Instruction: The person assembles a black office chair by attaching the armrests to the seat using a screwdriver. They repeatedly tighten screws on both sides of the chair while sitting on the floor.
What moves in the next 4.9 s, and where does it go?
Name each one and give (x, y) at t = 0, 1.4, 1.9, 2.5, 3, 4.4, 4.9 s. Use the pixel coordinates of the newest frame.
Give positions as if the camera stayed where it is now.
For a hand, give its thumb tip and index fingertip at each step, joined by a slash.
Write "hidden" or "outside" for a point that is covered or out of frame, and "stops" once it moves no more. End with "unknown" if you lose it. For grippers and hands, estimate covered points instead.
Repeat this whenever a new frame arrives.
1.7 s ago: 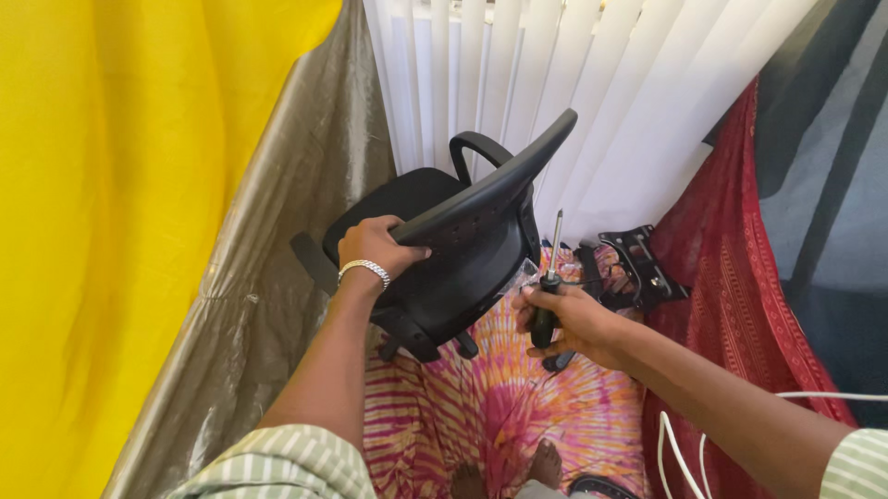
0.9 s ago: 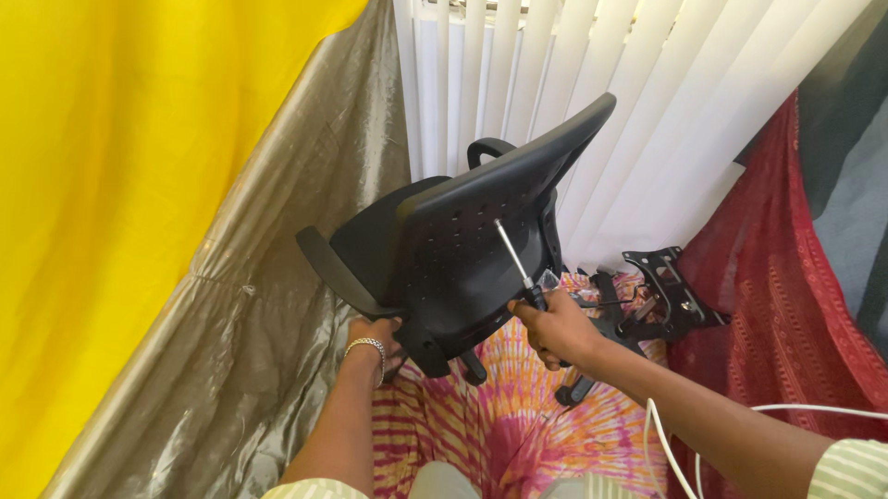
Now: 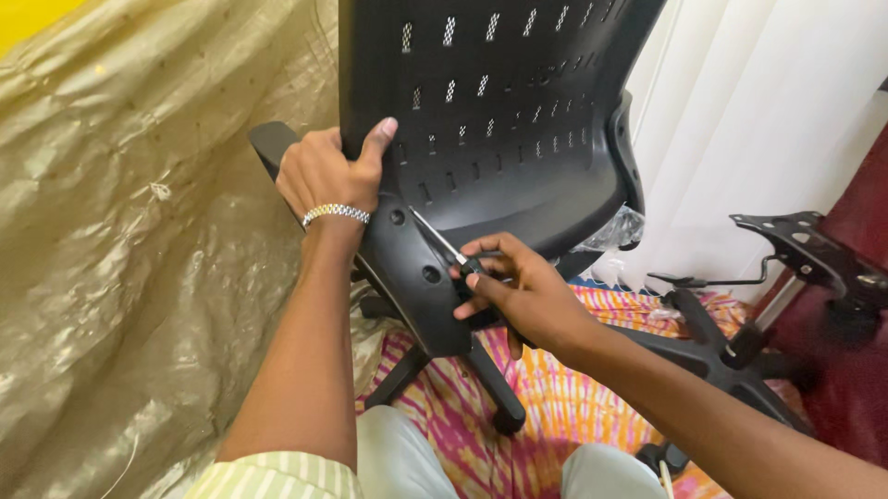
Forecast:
black office chair: (479, 194) (447, 175) (444, 177) (440, 179) (440, 177) (439, 169) (444, 169)
black-handled screwdriver: (472, 268) (488, 304) (496, 320) (486, 309) (483, 318) (489, 296) (452, 233)
left hand: (392, 123)/(354, 154) (281, 186)/(341, 203) (298, 204)/(372, 227) (298, 209)/(365, 229) (300, 209)/(365, 227) (300, 203)/(356, 223) (260, 140)/(329, 133)
right hand: (472, 279)/(465, 255) (494, 327)/(477, 271) (509, 336)/(491, 301) (494, 296)/(479, 296) (484, 309)/(469, 301) (498, 277)/(486, 294) (467, 259)/(464, 227)

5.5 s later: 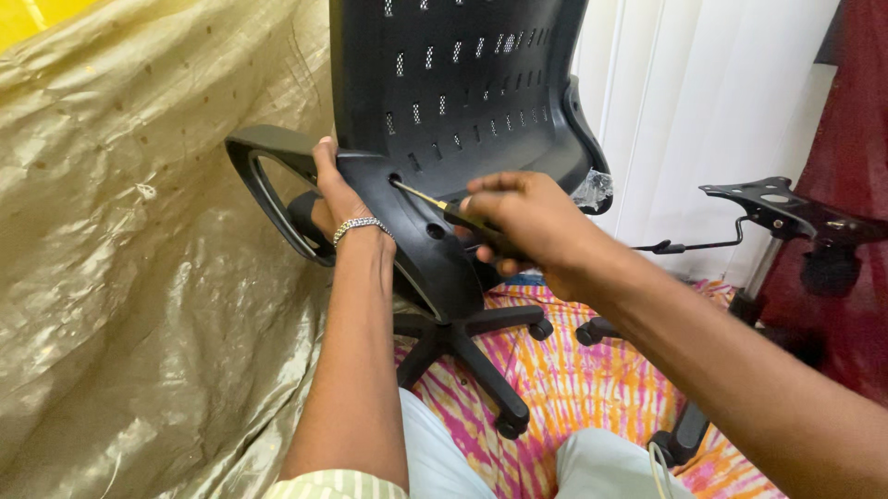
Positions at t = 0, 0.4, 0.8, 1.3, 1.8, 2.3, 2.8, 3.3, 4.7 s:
black-handled screwdriver: (459, 218) (471, 213) (471, 195) (471, 192) (469, 186) (470, 199) (476, 192) (475, 215) (469, 212)
right hand: (474, 198)/(466, 195) (469, 201)/(449, 228) (483, 220)/(474, 189) (498, 174)/(485, 183) (489, 205)/(472, 175) (485, 184)/(482, 211) (497, 196)/(470, 179) (482, 194)/(472, 206) (479, 215)/(478, 200)

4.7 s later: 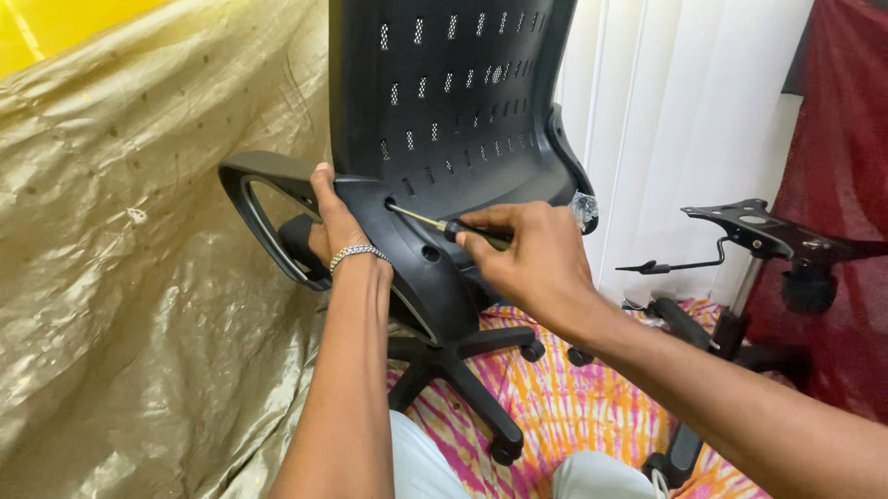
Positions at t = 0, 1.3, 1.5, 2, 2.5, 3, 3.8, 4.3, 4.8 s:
black office chair: (436, 194) (415, 194) (397, 195) (403, 200) (403, 202) (400, 204) (403, 195) (402, 193) (395, 187)
black-handled screwdriver: (458, 231) (563, 210) (592, 213) (635, 239) (637, 261) (635, 257) (646, 237) (640, 229) (638, 230)
left hand: (321, 162)/(352, 184) (320, 158)/(296, 166) (516, 196)/(505, 182) (593, 271)/(551, 186) (605, 285)/(556, 182) (605, 284)/(557, 179) (605, 296)/(563, 176) (588, 296)/(568, 181) (582, 176)/(586, 126)
right hand: (468, 235)/(467, 220) (554, 226)/(549, 231) (582, 230)/(577, 232) (643, 262)/(645, 225) (643, 280)/(645, 242) (641, 271)/(644, 246) (652, 252)/(650, 230) (636, 233)/(652, 238) (646, 246)/(652, 226)

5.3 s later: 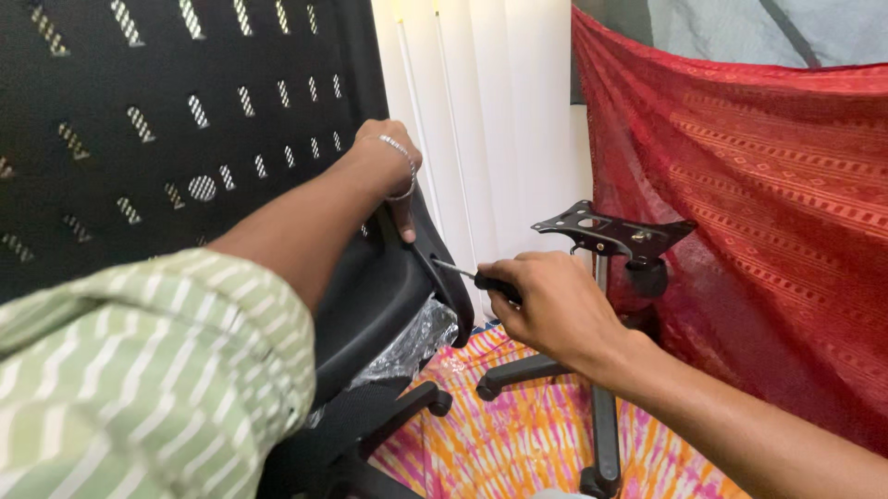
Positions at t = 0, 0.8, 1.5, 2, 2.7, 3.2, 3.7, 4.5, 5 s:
black office chair: (229, 229) (233, 268) (225, 286) (202, 278) (199, 298) (225, 337) (249, 352) (265, 324) (257, 328)
black-handled screwdriver: (487, 281) (479, 278) (449, 244) (438, 237) (449, 240) (467, 290) (394, 339) (353, 375) (405, 304)
left hand: (401, 246)/(386, 189) (375, 237)/(367, 195) (388, 241)/(378, 183) (381, 239)/(382, 183) (392, 225)/(394, 170) (427, 394)/(417, 357) (170, 397)/(127, 385) (136, 392)/(148, 407) (158, 382)/(155, 395)
right hand: (490, 296)/(479, 273) (483, 283)/(481, 273) (454, 264)/(453, 231) (445, 245)/(448, 233) (449, 258)/(449, 256) (438, 303)/(458, 319) (366, 355)/(384, 349) (315, 399)/(343, 406) (367, 349)/(414, 288)

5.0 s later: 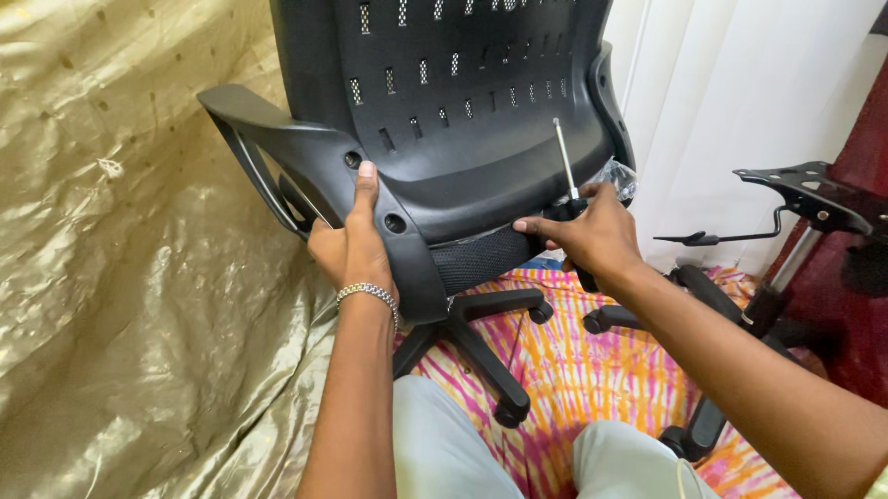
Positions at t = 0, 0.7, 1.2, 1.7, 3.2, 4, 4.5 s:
black office chair: (437, 166) (439, 166) (437, 163) (436, 166) (434, 167) (433, 153) (431, 149)
black-handled screwdriver: (574, 204) (590, 190) (577, 215) (537, 273) (511, 250) (534, 210) (481, 170)
left hand: (368, 166)/(355, 180) (361, 163)/(347, 193) (357, 163)/(348, 197) (361, 166)/(356, 196) (402, 176)/(408, 202) (378, 148)/(355, 174) (353, 129)/(346, 134)
right hand: (522, 227)/(588, 194) (575, 194)/(576, 200) (551, 225)/(555, 242) (505, 276)/(508, 285) (529, 274)/(511, 232) (562, 238)/(553, 204) (506, 186)/(491, 154)

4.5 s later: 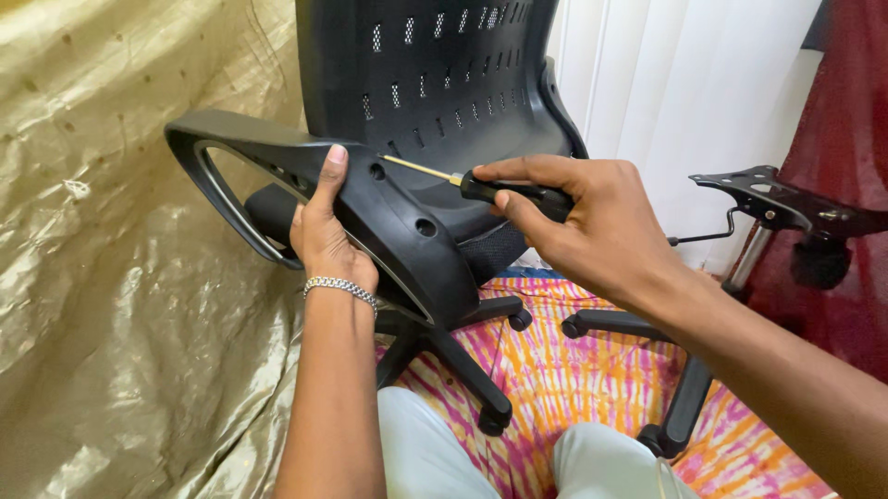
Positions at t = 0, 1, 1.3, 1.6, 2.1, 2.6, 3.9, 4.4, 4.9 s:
black office chair: (416, 169) (418, 172) (417, 171) (417, 171) (421, 170) (416, 172) (421, 172) (430, 195) (440, 227)
black-handled screwdriver: (476, 186) (462, 195) (464, 202) (461, 199) (462, 193) (460, 191) (520, 211) (654, 156) (725, 168)
left hand: (342, 152)/(332, 157) (337, 158)/(352, 158) (335, 159)/(355, 160) (335, 160)/(356, 160) (344, 163)/(359, 159) (343, 160)/(357, 158) (372, 179)/(399, 213) (616, 201)/(567, 216) (679, 103)/(652, 92)
right hand: (502, 199)/(484, 169) (487, 218)/(456, 182) (496, 231)/(466, 187) (491, 224)/(460, 183) (480, 211)/(471, 174) (472, 221)/(466, 185) (507, 229)/(529, 238) (610, 155)/(612, 187) (677, 152)/(668, 178)

